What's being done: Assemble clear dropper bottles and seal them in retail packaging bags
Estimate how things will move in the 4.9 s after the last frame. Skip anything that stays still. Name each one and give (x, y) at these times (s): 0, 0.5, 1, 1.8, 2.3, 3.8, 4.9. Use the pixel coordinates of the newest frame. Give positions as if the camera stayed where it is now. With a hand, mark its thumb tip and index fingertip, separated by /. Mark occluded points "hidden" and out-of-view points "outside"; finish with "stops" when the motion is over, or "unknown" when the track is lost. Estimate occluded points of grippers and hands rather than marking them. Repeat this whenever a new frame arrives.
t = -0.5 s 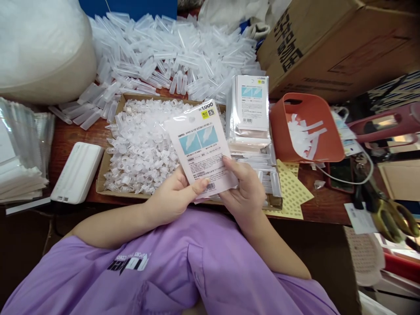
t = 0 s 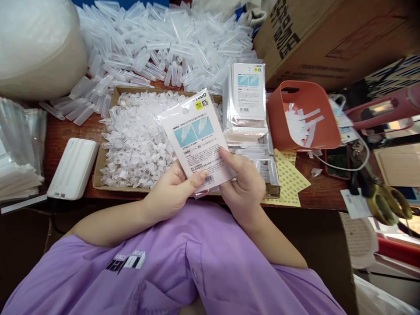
clear retail bag with printed card: (198, 144) (199, 149) (212, 172) (221, 181) (214, 185) (242, 167) (218, 163)
white adhesive liner strip: hidden (208, 197) (220, 225) (215, 237) (215, 233) hidden (315, 207)
left hand: (208, 171)/(211, 157) (207, 167)/(209, 157) (219, 194)/(219, 182) (223, 217)/(220, 197) (209, 212)/(215, 207) (232, 203)/(245, 197) (212, 194)/(214, 182)
right hand: (216, 169)/(223, 148) (217, 174)/(221, 148) (232, 204)/(235, 185) (227, 217)/(233, 202) (226, 214)/(226, 198) (221, 218)/(214, 216) (325, 205)/(322, 212)

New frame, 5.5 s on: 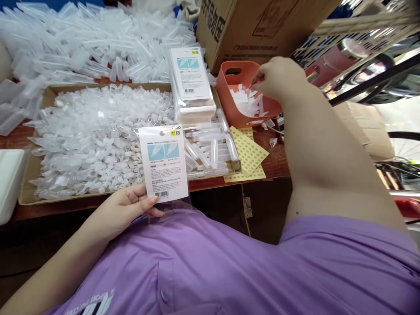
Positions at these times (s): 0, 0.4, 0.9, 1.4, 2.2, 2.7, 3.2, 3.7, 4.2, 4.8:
clear retail bag with printed card: (165, 165) (171, 178) (171, 178) (168, 172) (174, 173) (175, 172) (179, 170) (178, 169) (179, 170) (182, 168)
left hand: (166, 196)/(171, 187) (171, 204)/(175, 200) (167, 201)/(172, 196) (161, 207)/(166, 203) (168, 202)/(174, 203) (172, 206)/(176, 203) (176, 209)/(182, 207) (174, 209)/(180, 209) (174, 215)/(181, 211) (175, 210)/(181, 210)
right hand: (252, 75)/(253, 85) (256, 69)/(266, 75) (207, 107)/(212, 97) (171, 205)/(161, 187) (171, 229)/(165, 226) (174, 229)/(172, 229) (171, 205)/(176, 206) (171, 201)/(175, 200) stops

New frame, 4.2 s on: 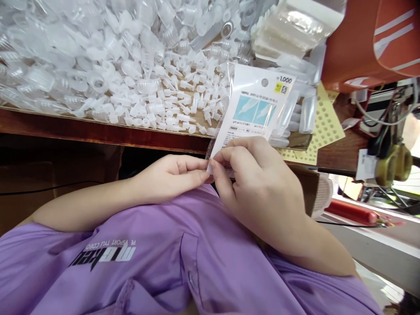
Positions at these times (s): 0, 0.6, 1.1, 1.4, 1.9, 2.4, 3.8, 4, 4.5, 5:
clear retail bag with printed card: (252, 114) (254, 113) (255, 114) (251, 124) (246, 123) (240, 125) (243, 134) (243, 139) (246, 140) (268, 129)
left hand: (218, 179)/(230, 176) (217, 173)/(227, 176) (216, 172)/(223, 173) (215, 171)/(221, 169) (233, 170)/(235, 160) (225, 163)/(225, 164) (221, 191)/(246, 179) (214, 190)/(238, 169) (222, 170)/(244, 150) (242, 153)/(264, 129)
right hand: (216, 160)/(217, 164) (217, 159)/(218, 162) (221, 160)/(223, 154) (253, 183)/(265, 169) (253, 173)/(253, 174) (257, 169)/(253, 174) (244, 182)/(250, 181) (248, 187)/(251, 188) (261, 176)/(259, 181) (275, 184)/(274, 184)

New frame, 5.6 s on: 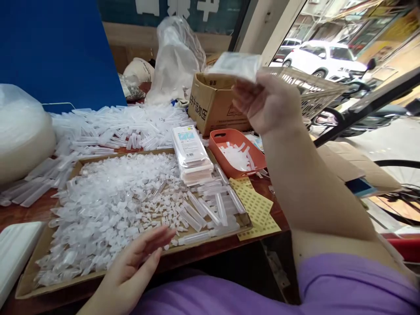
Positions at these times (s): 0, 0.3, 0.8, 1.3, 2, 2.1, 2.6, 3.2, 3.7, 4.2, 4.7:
clear dropper bottle body: hidden hidden hidden (186, 212) (202, 216) (202, 218) (185, 234) (175, 262) (183, 298) (184, 296) (189, 302)
clear dropper bottle body: hidden hidden hidden hidden hidden hidden (163, 250) (165, 265) (172, 299) (173, 297) (177, 299)
small white nozzle tip: hidden hidden hidden hidden hidden hidden hidden hidden hidden (178, 247) (190, 270)
left hand: (159, 245)/(166, 228) (151, 262)/(165, 245) (143, 173)/(144, 169) (129, 141)/(125, 141) (128, 144)/(119, 147) (130, 145)/(121, 144) (175, 236)/(185, 243) (175, 249)/(182, 248) (189, 282)/(191, 282) (190, 281)/(196, 279) (199, 292)/(205, 290)
right hand: (251, 79)/(240, 83) (209, 137)/(211, 140) (187, 217)/(187, 220) (186, 211)/(182, 203) (201, 219)/(200, 199) (202, 218)/(203, 199) (182, 228)/(184, 210) (181, 228)/(176, 222) (186, 224)/(187, 228) (180, 246)/(182, 241) (190, 267)/(193, 266)

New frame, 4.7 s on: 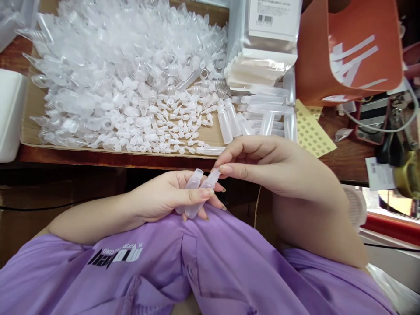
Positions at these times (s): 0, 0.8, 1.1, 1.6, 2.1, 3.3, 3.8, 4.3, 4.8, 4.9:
clear dropper bottle body: (201, 196) (205, 188) (197, 191) (194, 195) (209, 191) (170, 179) (168, 178) (194, 180) (210, 184) (213, 184)
clear dropper bottle body: (189, 191) (192, 187) (185, 185) (186, 185) (196, 189) (158, 179) (155, 179) (182, 176) (197, 180) (199, 180)
small white nozzle tip: (215, 172) (213, 177) (207, 163) (211, 175) (219, 184) (173, 151) (171, 150) (205, 163) (220, 175) hidden
small white nozzle tip: hidden hidden (211, 119) (200, 163) (205, 178) (162, 151) (159, 151) (191, 160) (209, 170) (212, 171)
clear pointed bottle cap: hidden hidden hidden hidden hidden hidden (206, 75) (211, 146) (227, 171) (224, 178)
left hand: (221, 193)/(222, 192) (221, 188)/(218, 193) (216, 177)/(219, 179) (214, 185)/(216, 192) (222, 192)/(212, 213) (186, 167)/(187, 170) (185, 167)/(188, 170) (214, 180)/(217, 178) (226, 197)/(225, 204) (228, 197)/(227, 201)
right hand: (218, 169)/(219, 170) (216, 173)/(213, 177) (217, 122)/(211, 120) (211, 162)/(204, 172) (212, 173)/(208, 178) (190, 89)/(191, 92) (206, 88)/(199, 84) (213, 147)/(219, 136) (219, 175)/(232, 174) (221, 177)/(236, 181)

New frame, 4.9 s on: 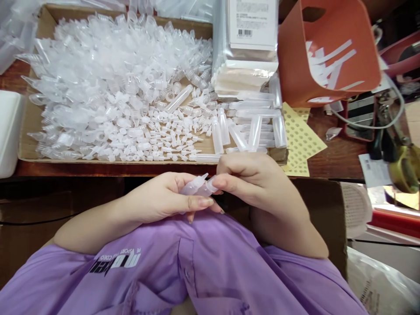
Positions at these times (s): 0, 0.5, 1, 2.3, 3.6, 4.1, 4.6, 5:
clear dropper bottle body: (204, 190) (202, 190) (189, 185) (171, 184) (203, 193) (208, 193) (207, 190) (196, 153)
clear dropper bottle body: (190, 187) (190, 186) (175, 183) (160, 180) (189, 191) (194, 190) (193, 188) (182, 158)
small white nozzle tip: (202, 178) (204, 177) (189, 174) (169, 160) hidden hidden hidden hidden
clear pointed bottle cap: (213, 184) (217, 179) (204, 176) (181, 160) (218, 180) (212, 161) (206, 140) (200, 122)
clear pointed bottle cap: hidden hidden hidden (172, 104) (203, 181) (202, 182) (206, 173) (183, 128)
left hand: (218, 203)/(218, 207) (219, 200)/(215, 206) (203, 196)/(199, 201) (188, 175)/(192, 180) (223, 208)/(202, 215) (221, 205)/(218, 179) (223, 201)/(218, 193) (209, 123)/(221, 133)
right hand: (209, 183)/(226, 186) (210, 180)/(217, 187) (187, 190)/(200, 188) (181, 111)/(176, 108) (192, 190)/(197, 184) (191, 171)/(199, 183) (191, 172)/(201, 180) (252, 149)/(239, 173)

